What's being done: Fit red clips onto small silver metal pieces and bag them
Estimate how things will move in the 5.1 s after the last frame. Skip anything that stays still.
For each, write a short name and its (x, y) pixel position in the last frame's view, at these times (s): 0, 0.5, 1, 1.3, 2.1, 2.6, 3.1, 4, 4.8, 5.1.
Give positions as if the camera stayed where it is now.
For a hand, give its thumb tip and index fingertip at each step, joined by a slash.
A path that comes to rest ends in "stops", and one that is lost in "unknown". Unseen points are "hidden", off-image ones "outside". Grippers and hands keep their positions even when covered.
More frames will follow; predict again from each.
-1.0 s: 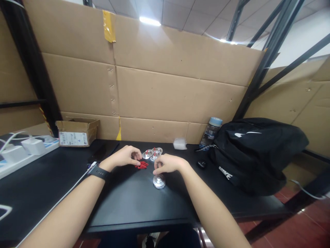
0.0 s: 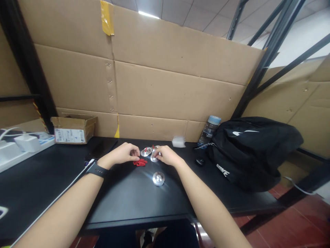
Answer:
silver metal disc: (154, 156) (152, 149) (150, 150) (159, 163) (157, 178) stops
silver metal disc: hidden (157, 155) (157, 155) (157, 155) (157, 155) (157, 154) (155, 155) (152, 146) (146, 154) (156, 156)
left hand: (140, 160)/(140, 158) (151, 150)/(151, 150) (149, 149)/(148, 151) (143, 158)/(143, 159) (140, 162)/(143, 162) (138, 159)/(144, 160) (140, 155)/(145, 156) (149, 146)/(149, 147) (143, 154)/(146, 154) (140, 155)/(143, 154)
right hand: (158, 157)/(153, 158) (152, 151)/(152, 148) (149, 157)/(149, 145) (161, 175)/(156, 163) (161, 189)/(155, 175) (162, 159)/(157, 154) (157, 155)/(155, 155) (147, 153)/(148, 140) (147, 160)/(146, 151) (157, 166)/(154, 156)

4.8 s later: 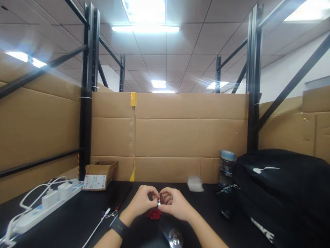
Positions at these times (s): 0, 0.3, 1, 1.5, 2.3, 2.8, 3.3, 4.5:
silver metal disc: (159, 201) (169, 204) (174, 238) (175, 239) (175, 239) (175, 239) (175, 239) hidden
silver metal disc: (160, 198) (160, 198) (160, 198) (160, 198) (159, 199) (161, 193) (163, 196) (173, 239)
left hand: (156, 201)/(159, 201) (153, 202)/(157, 201) (149, 209)/(155, 207) (149, 211)/(154, 209) (150, 200)/(153, 202) (158, 192)/(160, 190) (161, 195)/(161, 197) (152, 205)/(153, 209)
right hand: (160, 209)/(159, 197) (171, 219)/(168, 205) outside/(172, 233) (171, 234)/(169, 221) (171, 210)/(156, 198) (163, 200)/(158, 187) (158, 207)/(158, 189) outside/(170, 232)

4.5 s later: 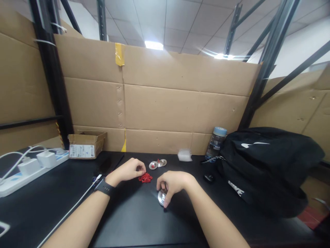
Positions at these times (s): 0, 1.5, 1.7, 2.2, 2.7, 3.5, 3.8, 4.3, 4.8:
silver metal disc: (153, 165) (151, 167) (152, 167) (155, 170) (163, 190) (164, 196) stops
left hand: (144, 172)/(145, 174) (152, 167)/(153, 166) (152, 167)/(152, 167) (151, 167)/(150, 169) (142, 168)/(141, 171) (142, 172)/(140, 176) (144, 174)/(141, 176) (147, 169)/(141, 173) (152, 163)/(154, 160)
right hand: (165, 208)/(159, 191) (155, 165)/(156, 159) (155, 165)/(155, 162) (157, 168)/(156, 165) (164, 186)/(158, 181) (169, 198)/(163, 189) (164, 193)/(161, 185) (159, 168)/(154, 164) (153, 166)/(153, 157)

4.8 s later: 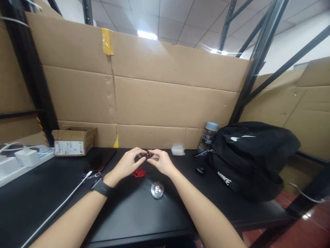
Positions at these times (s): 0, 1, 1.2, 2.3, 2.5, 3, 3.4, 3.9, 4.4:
silver metal disc: (148, 156) (156, 188) stops
silver metal disc: (156, 157) (156, 157) (156, 157) (156, 158) (156, 157) (148, 165) (148, 166) (149, 166) (151, 169)
left hand: (145, 158)/(147, 155) (138, 166)/(140, 166) (138, 170)/(140, 169) (140, 165)/(141, 166) (141, 166)/(142, 168) (148, 163)/(150, 164) (151, 166)/(151, 169) (151, 163)/(150, 162) (150, 165)/(150, 160)
right hand: (147, 161)/(146, 152) (158, 194)/(153, 181) (158, 201)/(155, 185) (161, 161)/(156, 158) (159, 161)/(158, 160) (153, 164)/(151, 161) (152, 165)/(149, 162) stops

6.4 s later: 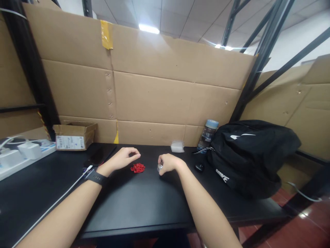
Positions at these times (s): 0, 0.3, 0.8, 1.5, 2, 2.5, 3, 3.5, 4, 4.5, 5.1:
stack of silver metal discs: (160, 167) (163, 162) (165, 165) (165, 163) (170, 153) (169, 153) (167, 156) (168, 155) (168, 155) (173, 151) (182, 150)
right hand: (161, 176)/(159, 166) (163, 172)/(163, 166) (166, 174)/(163, 164) (165, 170)/(163, 165) (168, 158)/(167, 156) (169, 158)/(167, 157) (168, 161)/(166, 160) (168, 159)/(165, 157) (168, 159)/(165, 157) (169, 146)/(170, 149) (185, 142)/(187, 148)

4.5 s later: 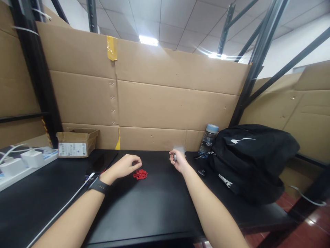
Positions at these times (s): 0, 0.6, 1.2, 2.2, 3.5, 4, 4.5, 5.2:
stack of silver metal discs: (175, 157) (185, 156) (194, 154) hidden hidden (169, 166) stops
right hand: (171, 151)/(172, 154) (187, 147)/(189, 154) (201, 150)/(197, 147) (171, 153)/(173, 154) (162, 164)/(163, 163) (165, 157)/(166, 161) (174, 175)/(168, 168) (173, 174)/(168, 163)

